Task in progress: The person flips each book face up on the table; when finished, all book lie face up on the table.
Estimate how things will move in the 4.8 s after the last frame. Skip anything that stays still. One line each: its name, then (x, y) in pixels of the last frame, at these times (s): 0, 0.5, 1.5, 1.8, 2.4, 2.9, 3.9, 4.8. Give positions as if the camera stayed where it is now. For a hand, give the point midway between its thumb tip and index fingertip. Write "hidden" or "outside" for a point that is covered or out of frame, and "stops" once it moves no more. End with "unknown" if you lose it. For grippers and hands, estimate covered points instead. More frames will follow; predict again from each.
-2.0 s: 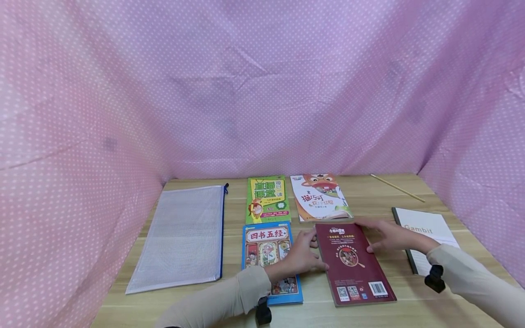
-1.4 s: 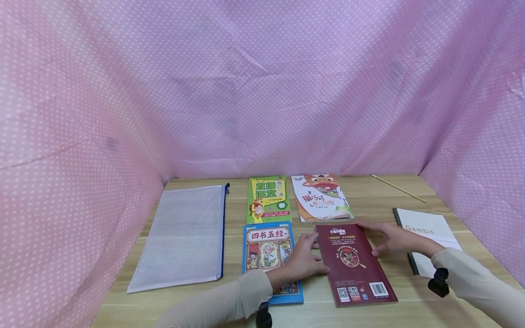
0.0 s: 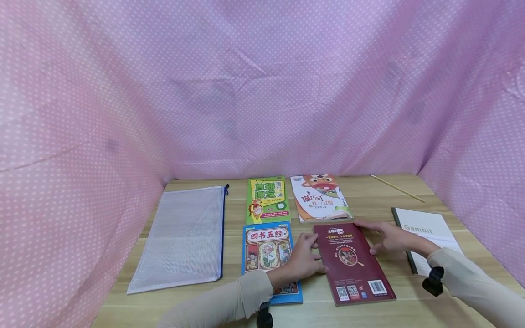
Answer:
dark red illustrated book: (353, 262) (352, 261) (351, 257) (351, 256) (350, 255) (350, 254) (347, 253) (340, 251)
right hand: (360, 239) (361, 237) (364, 229) (364, 226) (359, 223) (356, 222) (350, 218) (343, 216)

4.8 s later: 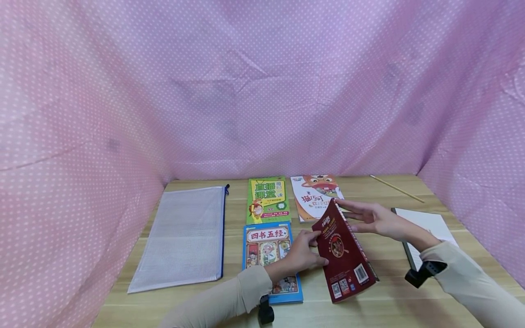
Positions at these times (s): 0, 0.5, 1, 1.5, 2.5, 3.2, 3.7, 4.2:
dark red illustrated book: (340, 251) (337, 251) (334, 250) (327, 252) (315, 257) (311, 261) (308, 263) (313, 263)
left hand: (325, 249) (334, 238) (328, 224) (316, 219) (297, 223) (290, 230) stops
right hand: (343, 215) (338, 216) (333, 219) (321, 222) (306, 234) (301, 249) (306, 253) (313, 254)

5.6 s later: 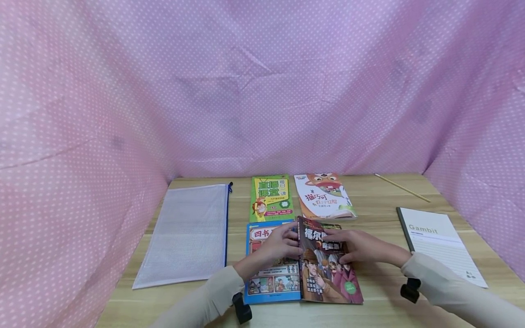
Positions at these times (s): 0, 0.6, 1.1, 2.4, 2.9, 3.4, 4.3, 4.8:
dark red illustrated book: (326, 261) (333, 260) (337, 260) stops
left hand: (301, 237) (306, 239) (310, 240) (312, 245) stops
right hand: (330, 253) (336, 252) (340, 252) (343, 251) stops

